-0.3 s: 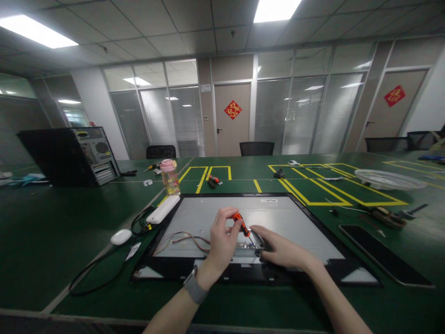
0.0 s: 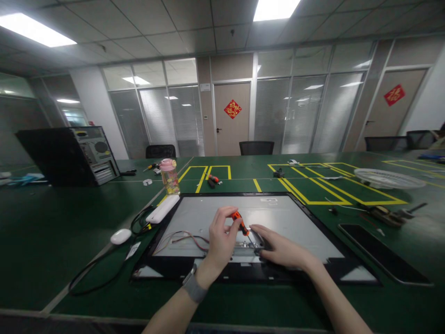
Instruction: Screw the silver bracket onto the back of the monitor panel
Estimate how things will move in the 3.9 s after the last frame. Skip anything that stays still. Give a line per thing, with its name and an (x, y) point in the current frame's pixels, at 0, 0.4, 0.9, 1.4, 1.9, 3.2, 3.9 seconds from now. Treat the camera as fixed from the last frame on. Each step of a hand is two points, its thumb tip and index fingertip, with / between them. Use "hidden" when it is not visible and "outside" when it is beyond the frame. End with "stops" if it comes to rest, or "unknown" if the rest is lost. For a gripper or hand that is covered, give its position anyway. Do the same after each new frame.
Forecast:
orange and black screwdriver: (244, 228) (245, 228) (254, 230) (261, 227) (253, 226) stops
left hand: (239, 219)/(238, 211) (240, 220)/(240, 212) (250, 224)/(257, 210) (258, 216)/(276, 207) (253, 211)/(260, 202) (248, 214)/(258, 202) (253, 218)/(258, 201)
right hand: (263, 254)/(249, 227) (260, 254)/(249, 227) (261, 254)/(247, 228) (262, 253)/(248, 234) (258, 235)/(249, 232) stops

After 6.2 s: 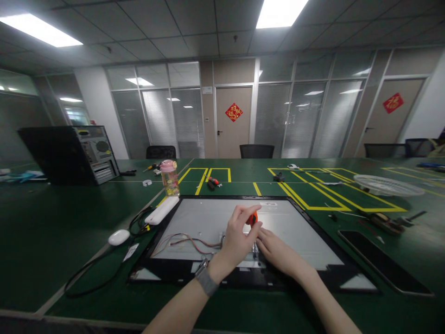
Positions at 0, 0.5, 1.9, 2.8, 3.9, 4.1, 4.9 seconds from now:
left hand: (257, 223)/(261, 207) (254, 221)/(257, 204) (255, 220)/(258, 206) (252, 221)/(256, 204) (257, 222)/(260, 211) (249, 217)/(257, 205) (255, 223)/(260, 205)

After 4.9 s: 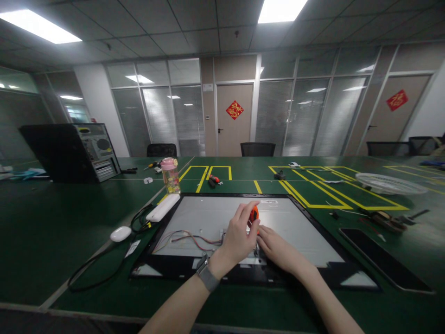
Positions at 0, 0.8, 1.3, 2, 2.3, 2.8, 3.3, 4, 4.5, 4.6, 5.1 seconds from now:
left hand: (256, 221)/(260, 203) (255, 219)/(259, 205) (249, 216)/(256, 202) (253, 219)/(257, 202) (253, 217)/(256, 203) (254, 217)/(256, 205) (253, 216)/(257, 207) (246, 213)/(254, 203) (251, 215)/(258, 206) (256, 219)/(259, 209) (255, 218)/(258, 209)

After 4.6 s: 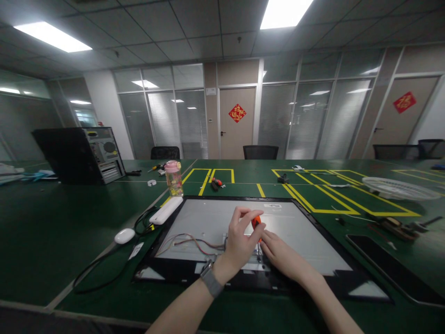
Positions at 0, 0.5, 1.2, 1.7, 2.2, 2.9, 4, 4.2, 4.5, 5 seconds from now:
left hand: (260, 223)/(263, 213) (258, 222)/(262, 213) (252, 217)/(259, 207) (251, 217)/(262, 208) (253, 217)/(260, 209) (258, 220)/(260, 213) (248, 214)/(258, 208) (249, 215)/(258, 205) stops

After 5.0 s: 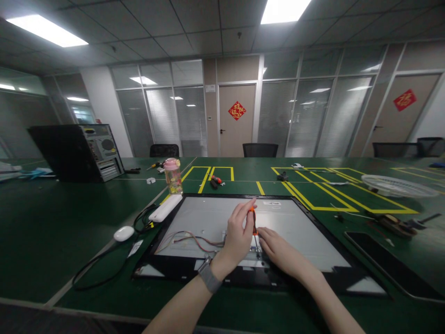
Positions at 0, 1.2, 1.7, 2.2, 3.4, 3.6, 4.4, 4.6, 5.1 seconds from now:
left hand: (251, 213)/(258, 201) (253, 216)/(259, 200) (255, 217)/(258, 207) (254, 216)/(258, 206) (250, 214)/(255, 206) (255, 216)/(259, 209) (249, 214)/(256, 209) (255, 216)/(257, 210) (254, 215)/(256, 205)

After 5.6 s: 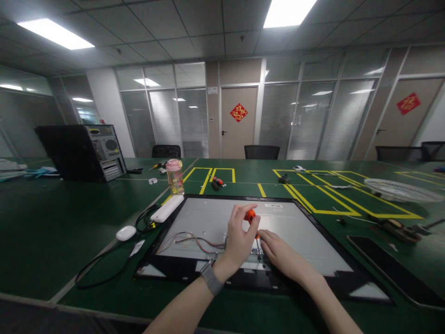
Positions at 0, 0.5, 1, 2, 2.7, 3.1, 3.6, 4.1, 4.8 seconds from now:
left hand: (255, 217)/(257, 207) (254, 217)/(256, 209) (255, 217)/(259, 210) (252, 216)/(260, 207) (255, 216)/(258, 209) (256, 216)/(259, 207) (261, 220)/(256, 213) (260, 222)/(263, 215) (259, 220)/(257, 210)

